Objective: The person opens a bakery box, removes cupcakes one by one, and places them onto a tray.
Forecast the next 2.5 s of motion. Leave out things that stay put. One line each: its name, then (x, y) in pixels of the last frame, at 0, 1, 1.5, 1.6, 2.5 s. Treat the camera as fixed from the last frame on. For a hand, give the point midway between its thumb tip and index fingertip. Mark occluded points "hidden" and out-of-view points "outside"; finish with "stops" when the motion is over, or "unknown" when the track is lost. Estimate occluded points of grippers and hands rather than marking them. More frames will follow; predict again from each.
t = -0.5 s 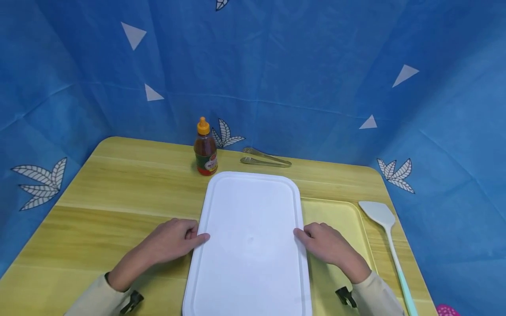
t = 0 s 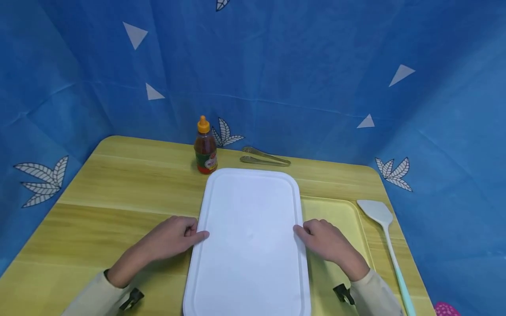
white rectangular box lid: (250, 234) (214, 229) (194, 231) (188, 231) (142, 227)
left hand: (202, 236) (161, 224) (140, 225) (136, 225) (96, 224)
right hand: (304, 233) (276, 222) (254, 227) (251, 226) (206, 213)

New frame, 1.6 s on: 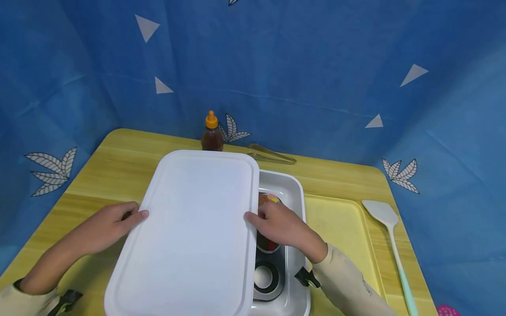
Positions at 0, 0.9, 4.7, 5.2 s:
white rectangular box lid: (195, 225) (150, 220) (123, 209) (122, 211)
left hand: (143, 218) (104, 216) unknown
right hand: (257, 222) (214, 208) (169, 199) (177, 200)

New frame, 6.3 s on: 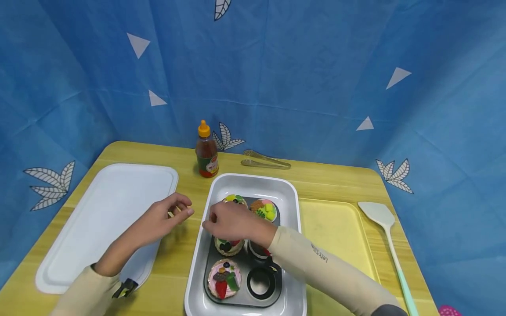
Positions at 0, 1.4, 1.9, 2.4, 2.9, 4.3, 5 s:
pink frosted strawberry cupcake: (225, 279) (225, 279) (217, 284) (218, 284) (217, 284) (232, 253) (278, 208)
left hand: (195, 208) (208, 226) (208, 226) (207, 222) stops
right hand: (211, 226) (211, 285) (215, 285) (216, 285) (216, 287) (229, 253) (273, 209)

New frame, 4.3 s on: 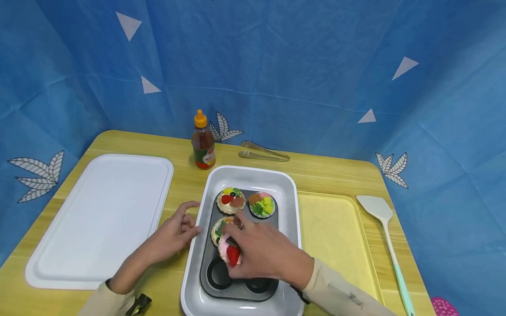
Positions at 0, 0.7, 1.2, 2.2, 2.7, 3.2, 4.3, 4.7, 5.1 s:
pink frosted strawberry cupcake: (231, 250) (278, 204) (312, 183) (308, 196) stops
right hand: (227, 249) (272, 204) (306, 181) (303, 194) (301, 196) (302, 196) (312, 197) (310, 198) (298, 198)

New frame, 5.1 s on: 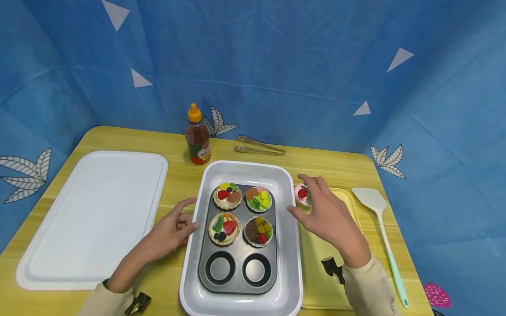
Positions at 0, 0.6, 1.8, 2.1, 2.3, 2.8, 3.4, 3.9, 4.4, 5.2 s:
right hand: (295, 192) (273, 197) (259, 216) (259, 221) (258, 223) (257, 228) (258, 229) (259, 229) (260, 225) (261, 224)

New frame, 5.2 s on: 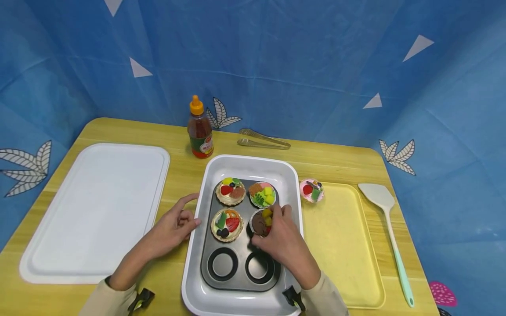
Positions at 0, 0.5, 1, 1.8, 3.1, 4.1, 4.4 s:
chocolate cupcake with yellow fruit: (264, 222) (277, 215) (311, 199) (350, 182) (353, 188) (348, 191) (348, 192)
right hand: (265, 221) (276, 212) (311, 197) (348, 180) (351, 188) (348, 192) (348, 191)

